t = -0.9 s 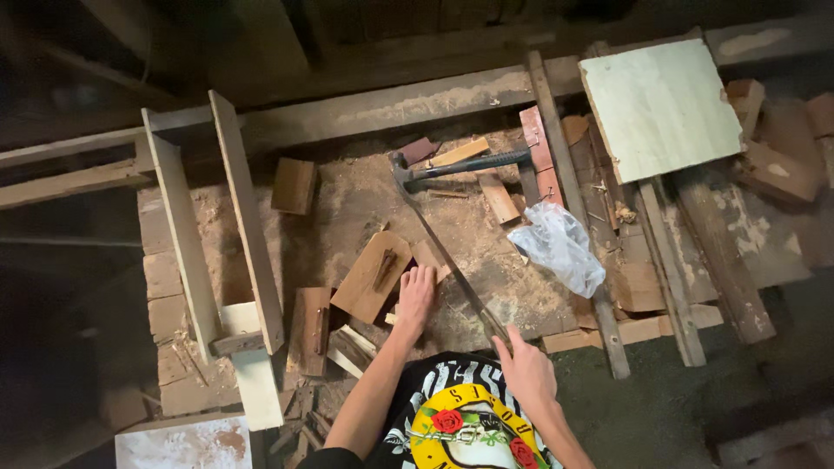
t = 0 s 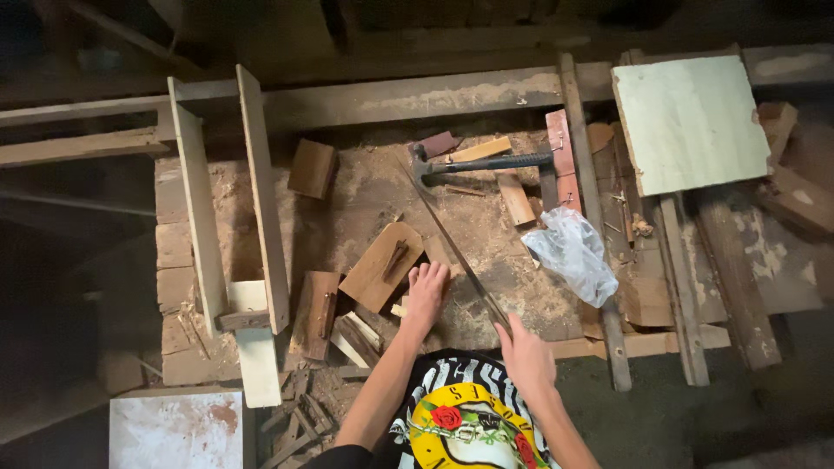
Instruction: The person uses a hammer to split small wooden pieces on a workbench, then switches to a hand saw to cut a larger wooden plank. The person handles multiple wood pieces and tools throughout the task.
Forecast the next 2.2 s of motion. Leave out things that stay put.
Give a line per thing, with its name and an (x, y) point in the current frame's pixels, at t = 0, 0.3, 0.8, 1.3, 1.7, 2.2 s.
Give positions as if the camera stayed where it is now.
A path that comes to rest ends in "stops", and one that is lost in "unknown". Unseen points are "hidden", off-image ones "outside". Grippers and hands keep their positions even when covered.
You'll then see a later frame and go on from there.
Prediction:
hand saw: (460, 258) (470, 276) (468, 265) (463, 257) stops

